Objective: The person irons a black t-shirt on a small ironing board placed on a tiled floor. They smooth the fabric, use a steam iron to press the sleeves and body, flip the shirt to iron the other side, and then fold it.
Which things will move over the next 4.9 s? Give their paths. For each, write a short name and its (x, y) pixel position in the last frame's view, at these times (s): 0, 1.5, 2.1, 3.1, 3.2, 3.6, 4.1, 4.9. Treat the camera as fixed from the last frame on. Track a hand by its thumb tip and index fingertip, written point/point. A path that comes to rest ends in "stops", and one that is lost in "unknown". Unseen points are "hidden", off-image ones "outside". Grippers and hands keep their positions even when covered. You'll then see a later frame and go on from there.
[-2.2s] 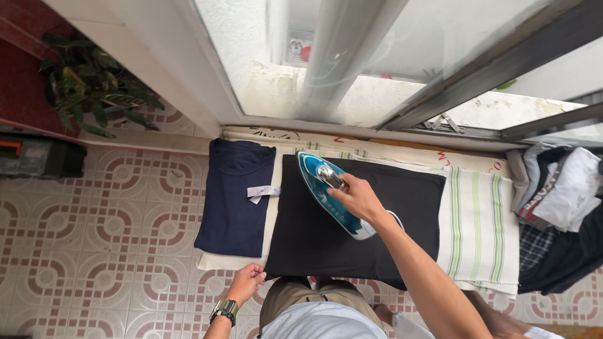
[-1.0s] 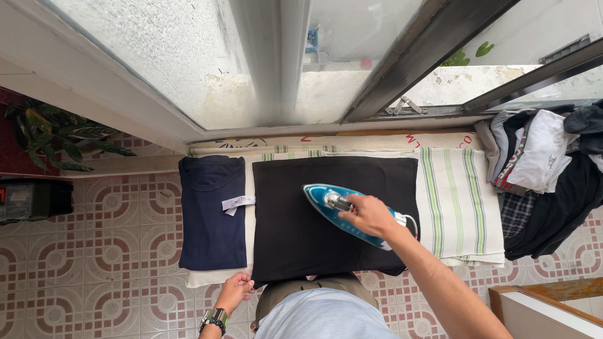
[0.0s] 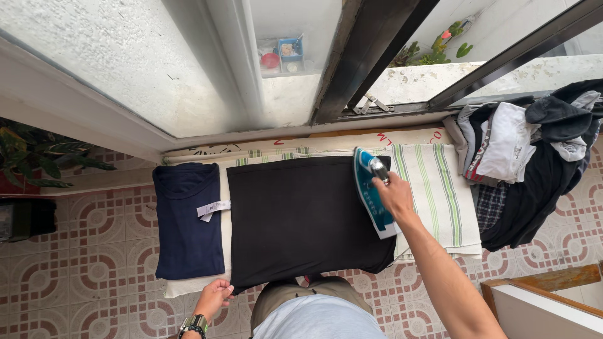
teal steam iron: (375, 193) (466, 197) stops
black t-shirt: (309, 220) (313, 220) (310, 220) (315, 228) (315, 230) (328, 257) (293, 206) (329, 256)
left hand: (233, 285)/(234, 285) (230, 270)/(227, 271) (236, 239)/(229, 245) (241, 226)/(240, 228) (240, 233)/(242, 231) (218, 253)/(225, 246) (194, 191)/(201, 189) (300, 247)/(306, 234)
right hand: (375, 179)/(384, 181) (409, 226)/(410, 227) (388, 222)/(393, 226) (394, 209)/(393, 210) (395, 210)/(393, 211) (428, 219)/(426, 216) (371, 133)/(368, 136) (322, 239)/(303, 221)

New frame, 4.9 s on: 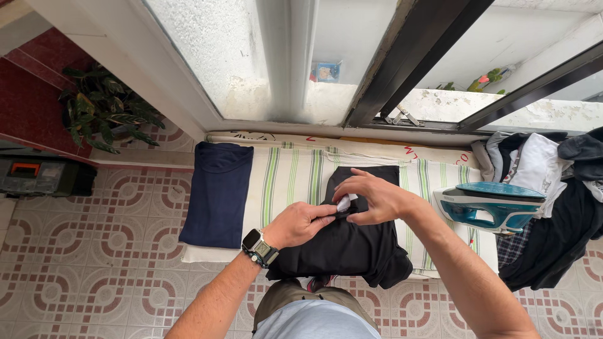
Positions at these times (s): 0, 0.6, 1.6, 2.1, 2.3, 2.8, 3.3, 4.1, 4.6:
black t-shirt: (356, 235) (349, 221) (442, 256) (308, 324) (344, 323) (333, 199) (322, 209) (334, 214) (346, 203)
left hand: (332, 221)/(339, 211) (328, 209)/(334, 199) (276, 269)/(275, 263) unknown
right hand: (353, 218)/(337, 201) (333, 227)/(345, 217) (522, 209)/(527, 206) (571, 225)/(574, 223) (567, 246)/(567, 243) (434, 181)/(443, 170) (416, 254)/(428, 261) (447, 263)/(447, 269) (436, 270)/(433, 271)

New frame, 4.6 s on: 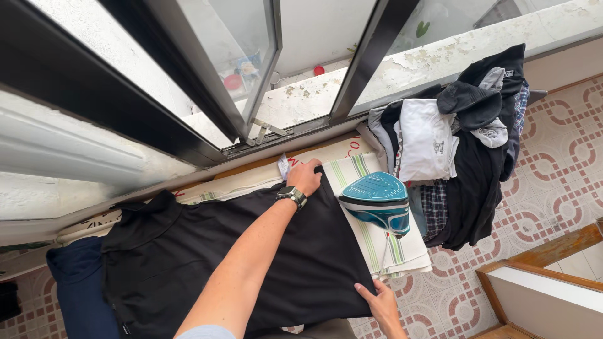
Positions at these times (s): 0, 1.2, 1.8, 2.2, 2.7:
black t-shirt: (236, 259) (258, 249) (230, 264) (227, 262) (219, 266)
left hand: (321, 175)/(319, 164) (185, 257)/(184, 255) (132, 227)/(126, 224) (142, 258)/(134, 247) (111, 281)/(97, 278)
right hand: (357, 286)/(359, 284) (338, 278)/(341, 273) (188, 204)/(195, 193) (188, 187)/(194, 185) (178, 216)/(178, 202)

